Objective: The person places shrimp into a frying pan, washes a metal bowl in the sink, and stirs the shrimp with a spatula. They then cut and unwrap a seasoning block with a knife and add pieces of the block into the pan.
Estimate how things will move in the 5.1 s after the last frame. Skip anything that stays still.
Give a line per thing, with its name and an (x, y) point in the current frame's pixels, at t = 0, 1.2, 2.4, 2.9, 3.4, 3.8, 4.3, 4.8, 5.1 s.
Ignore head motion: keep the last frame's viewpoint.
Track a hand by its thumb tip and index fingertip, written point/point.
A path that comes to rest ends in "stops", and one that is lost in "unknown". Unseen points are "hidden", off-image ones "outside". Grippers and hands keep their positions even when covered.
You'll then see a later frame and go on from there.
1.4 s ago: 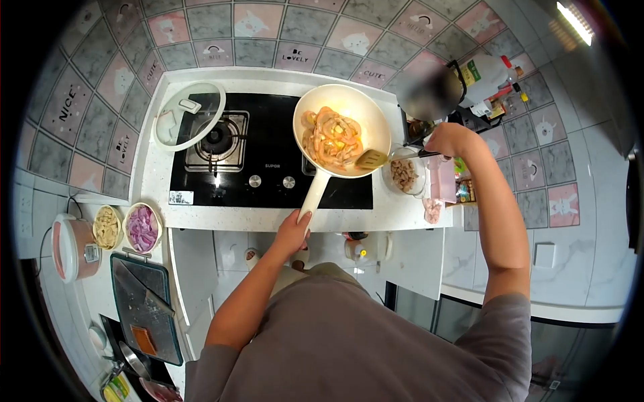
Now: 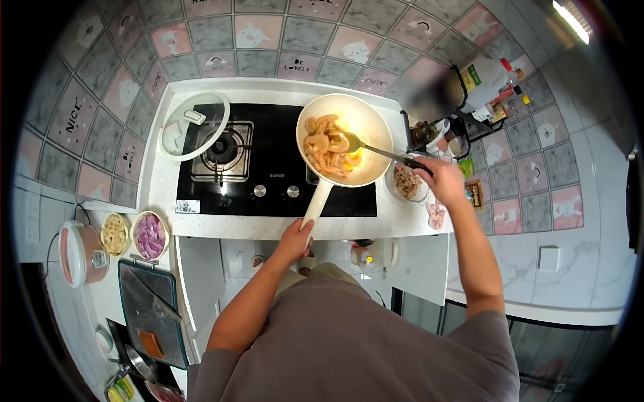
slotted spatula with black handle: (384, 153) (403, 148) (371, 136) (389, 172) (379, 184) (374, 159) (377, 156) (383, 161) (371, 179)
right hand: (416, 171)/(418, 160) (434, 159)/(438, 154) (399, 161)/(398, 149) (420, 199)/(416, 185) (411, 212)/(408, 198) (392, 184)/(393, 171) (393, 189)/(394, 175) (399, 189)/(398, 176) (399, 205)/(395, 190)

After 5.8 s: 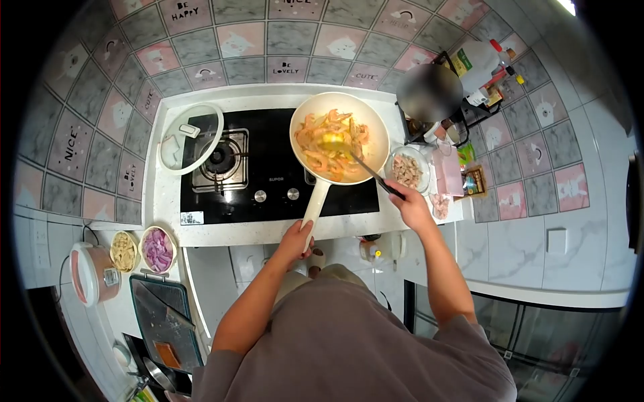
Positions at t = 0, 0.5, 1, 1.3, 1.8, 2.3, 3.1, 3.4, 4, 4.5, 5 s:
slotted spatula with black handle: (365, 166) (377, 165) (370, 153) (393, 143) (373, 149) (398, 138) (371, 144) (403, 138) (369, 141) (401, 145) (368, 146)
right hand: (391, 194)/(389, 180) (410, 188)/(406, 174) (406, 168)/(401, 155) (421, 143)/(419, 137) (396, 158)/(392, 154) (428, 150)/(425, 140) (398, 160)/(398, 151) (433, 151)/(433, 143) (399, 152)/(399, 146) (427, 143)/(427, 141) (391, 160)/(393, 156)

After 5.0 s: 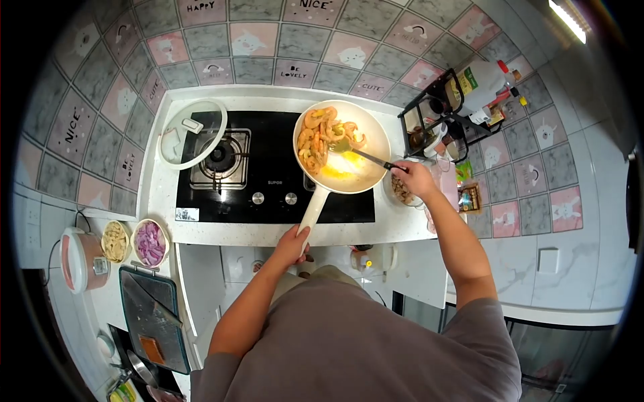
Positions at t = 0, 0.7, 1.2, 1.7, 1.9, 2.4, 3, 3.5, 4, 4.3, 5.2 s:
slotted spatula with black handle: (369, 157) (368, 181) (364, 165) (358, 195) stops
orange seasoning packet: (152, 350) (152, 350) (152, 350) (152, 350) (152, 350) (152, 350) (150, 349) (137, 358) (122, 371) (127, 379) (155, 329)
steel cleaver with dark handle: (156, 303) (156, 303) (156, 303) (156, 303) (156, 303) (156, 303) (156, 303) (156, 303) (156, 303) (143, 291) (155, 309)
left hand: (308, 228)/(310, 233) (306, 227)/(310, 234) (300, 234)/(305, 238) (278, 257)/(286, 257) (262, 286)/(260, 278) (191, 383)/(181, 381) (167, 366)/(149, 361) (139, 366)/(133, 363) (123, 381)/(119, 379) (127, 388)/(121, 384) (154, 334)/(142, 328)
right hand: (392, 172)/(393, 169) (407, 208)/(400, 191) (388, 202)/(388, 186) (379, 228)/(379, 213) (397, 224)/(399, 217) (189, 398)/(174, 397) (153, 348)/(146, 333) (131, 351)/(132, 350) (120, 348)/(110, 344) (156, 313)/(146, 294) (162, 323)/(154, 314)

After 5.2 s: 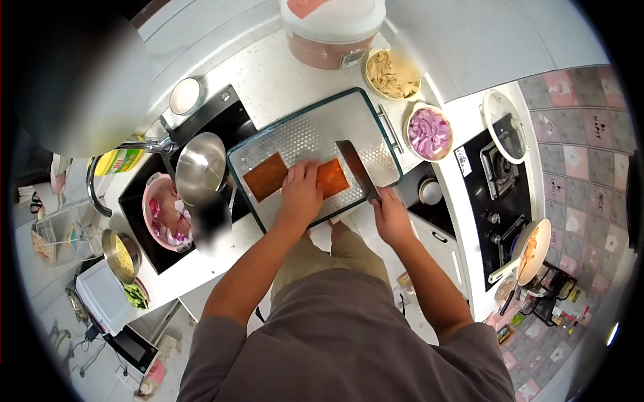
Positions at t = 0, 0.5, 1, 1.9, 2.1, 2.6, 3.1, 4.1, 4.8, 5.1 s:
orange seasoning packet: (326, 180) (331, 177) (330, 180) (331, 180) (332, 180) (332, 179) (332, 178) (331, 177) (343, 176) (342, 183)
steel cleaver with dark handle: (357, 170) (353, 179) (349, 181) (347, 179) (342, 169) (334, 156) (332, 150) (362, 143) (351, 136) (351, 136)
left hand: (321, 185)/(317, 163) (338, 193)/(336, 173) (339, 191)/(336, 169) (338, 190)/(334, 169) (338, 189)/(335, 170) (340, 187)/(337, 169) (338, 185)/(334, 165) (342, 190)/(333, 162) (351, 189)/(341, 151) (351, 203)/(342, 147)
right hand: (375, 201)/(376, 185) (371, 213)/(368, 192) (366, 216)/(364, 195) (367, 222)/(363, 200) (363, 213)/(359, 192) (349, 196)/(349, 174) (349, 193)/(349, 173) (374, 164)/(379, 147) (353, 162)/(350, 159) (350, 161)/(346, 163)

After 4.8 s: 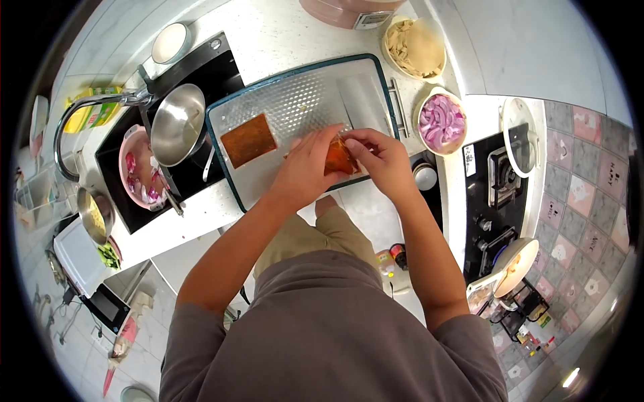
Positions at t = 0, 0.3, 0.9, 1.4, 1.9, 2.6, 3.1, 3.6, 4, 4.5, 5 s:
orange seasoning packet: (336, 156) (332, 169) (269, 177) (178, 174) (140, 217) (175, 198) (176, 199) (220, 202) (306, 170) (318, 169) (288, 206)
steel cleaver with dark handle: (360, 107) (360, 107) (360, 107) (360, 107) (360, 107) (360, 107) (360, 107) (362, 112) (361, 118) (334, 131) (387, 167)
thin strip of plastic wrapper: hidden hidden (296, 154) (210, 158) (169, 158) hidden hidden hidden hidden hidden hidden
small yellow food scrap: (304, 105) (304, 105) (304, 105) (304, 105) (304, 105) (304, 105) (304, 105) (304, 105) (304, 105) (310, 105) (379, 131)
left hand: (342, 173)/(339, 127) (340, 194)/(341, 126) (252, 132)/(258, 130) (146, 157)/(158, 153) (118, 203)/(128, 201) (154, 171)/(167, 173) (156, 171)/(168, 173) (224, 159)/(234, 150) (311, 136)/(302, 108) (315, 135)/(306, 106) (303, 163)/(314, 138)
right hand: (350, 143)/(348, 137) (348, 145)/(343, 145) (315, 153)/(309, 154) (225, 155)/(222, 156) (171, 155)/(172, 151) (302, 104)/(316, 100) (316, 103)/(323, 101) (385, 143)/(391, 123) (378, 158)/(389, 136) (350, 172)/(358, 141) (385, 217)/(404, 189)

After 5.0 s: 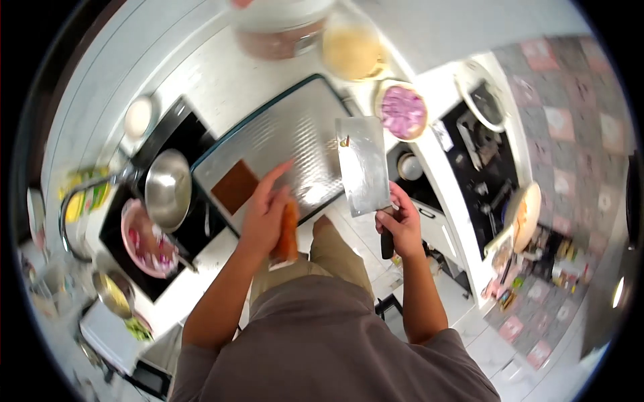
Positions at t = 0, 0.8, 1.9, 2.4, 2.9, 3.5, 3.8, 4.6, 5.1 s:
orange seasoning packet: (287, 231) (410, 236) (351, 230) (521, 264) (546, 256) (551, 256) (554, 249) (555, 249) (555, 254)
steel cleaver with dark handle: (363, 169) (558, 253) hidden (303, 154) stops
left hand: (287, 190)/(290, 166) (427, 201)/(430, 193) (322, 171)/(328, 164) (513, 275)/(517, 258) (540, 261)/(540, 254) (549, 266)/(548, 256) (553, 250)/(549, 244) (551, 254)/(551, 243) (556, 260)/(547, 255)
right hand: (377, 214)/(386, 183) (542, 266)/(552, 258) (341, 180)/(342, 159) (510, 280)/(519, 265) (538, 268)/(544, 261) (554, 263)/(550, 250) stops

